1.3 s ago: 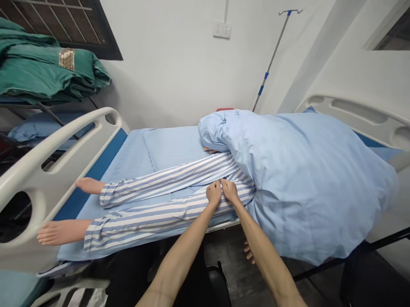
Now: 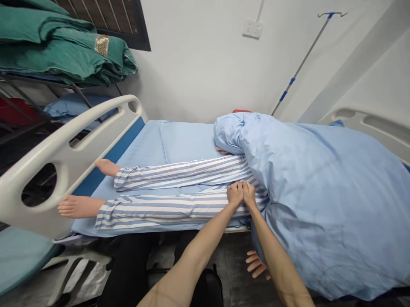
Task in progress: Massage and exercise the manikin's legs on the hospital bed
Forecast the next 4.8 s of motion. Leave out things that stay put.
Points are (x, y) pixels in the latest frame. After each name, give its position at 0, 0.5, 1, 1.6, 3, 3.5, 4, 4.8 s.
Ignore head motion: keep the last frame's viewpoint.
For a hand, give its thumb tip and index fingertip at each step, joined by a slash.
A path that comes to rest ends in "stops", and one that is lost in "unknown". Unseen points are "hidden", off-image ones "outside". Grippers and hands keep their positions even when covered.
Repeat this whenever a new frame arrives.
left hand: (239, 183)/(243, 189) (242, 186)/(243, 193) (160, 189)/(159, 196) (131, 198)/(132, 203) (128, 196)/(130, 200) (128, 199)/(132, 198) (126, 191)/(130, 199) (130, 194)/(134, 200)
right hand: (243, 180)/(240, 189) (251, 181)/(246, 189) (250, 182)/(246, 188) (244, 182)/(243, 187) (131, 196)/(131, 202) (124, 195)/(127, 202) (132, 191)/(130, 199) (132, 192)/(130, 199)

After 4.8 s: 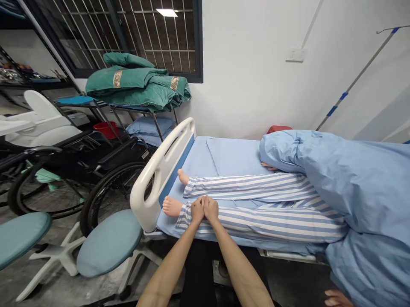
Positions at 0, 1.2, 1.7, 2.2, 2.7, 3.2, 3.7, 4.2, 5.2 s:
left hand: (202, 199)/(205, 205) (211, 196)/(213, 205) unknown
right hand: (206, 197)/(202, 203) (217, 195)/(211, 203) (218, 198)/(214, 205) (221, 196)/(216, 204) (224, 198)/(220, 206) (226, 196)/(223, 204) (237, 196)/(229, 203) (234, 196)/(230, 203) (244, 197)/(239, 205)

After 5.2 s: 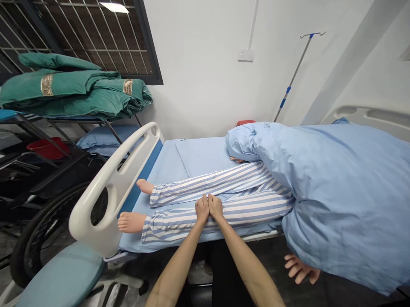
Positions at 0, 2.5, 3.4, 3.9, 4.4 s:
left hand: (204, 194)/(209, 203) (224, 195)/(226, 198) (227, 192)/(230, 197) (232, 189)/(236, 197) (235, 191)/(237, 196)
right hand: (210, 194)/(207, 202) (227, 190)/(224, 197) (230, 190)/(228, 196) (236, 189)/(233, 195) (237, 187)/(235, 193)

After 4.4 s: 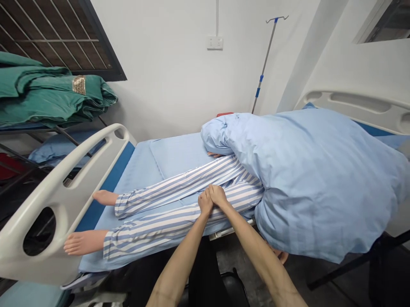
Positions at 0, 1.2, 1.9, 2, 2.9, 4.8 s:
left hand: (207, 189)/(211, 194) (215, 187)/(217, 190) (219, 185)/(222, 190) (218, 185)/(222, 190) unknown
right hand: (209, 185)/(208, 191) (217, 184)/(216, 189) (221, 182)/(220, 188) (220, 183)/(221, 188) (226, 179)/(225, 186) (238, 176)/(237, 182)

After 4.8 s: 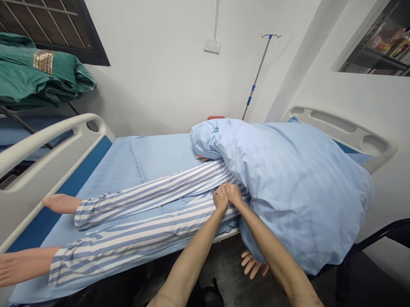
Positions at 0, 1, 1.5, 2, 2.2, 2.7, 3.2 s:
right hand: (225, 185)/(224, 191) (231, 183)/(229, 189) (228, 186)/(228, 192) (217, 190)/(219, 193) (193, 198)/(196, 201) (106, 239)/(112, 236) (102, 249)/(112, 241)

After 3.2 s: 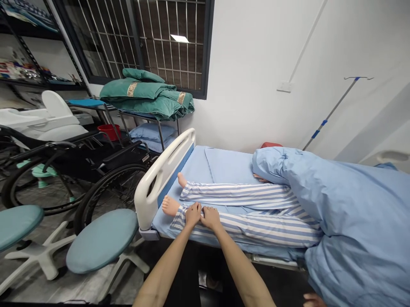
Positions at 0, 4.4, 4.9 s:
manikin's right leg in striped pajamas: (232, 194) (246, 165) (221, 188)
left hand: (199, 205)/(200, 208) (227, 146)/(205, 140) (197, 183)/(189, 184)
right hand: (200, 214)/(202, 212) (221, 148)/(223, 146) (195, 192)/(197, 185)

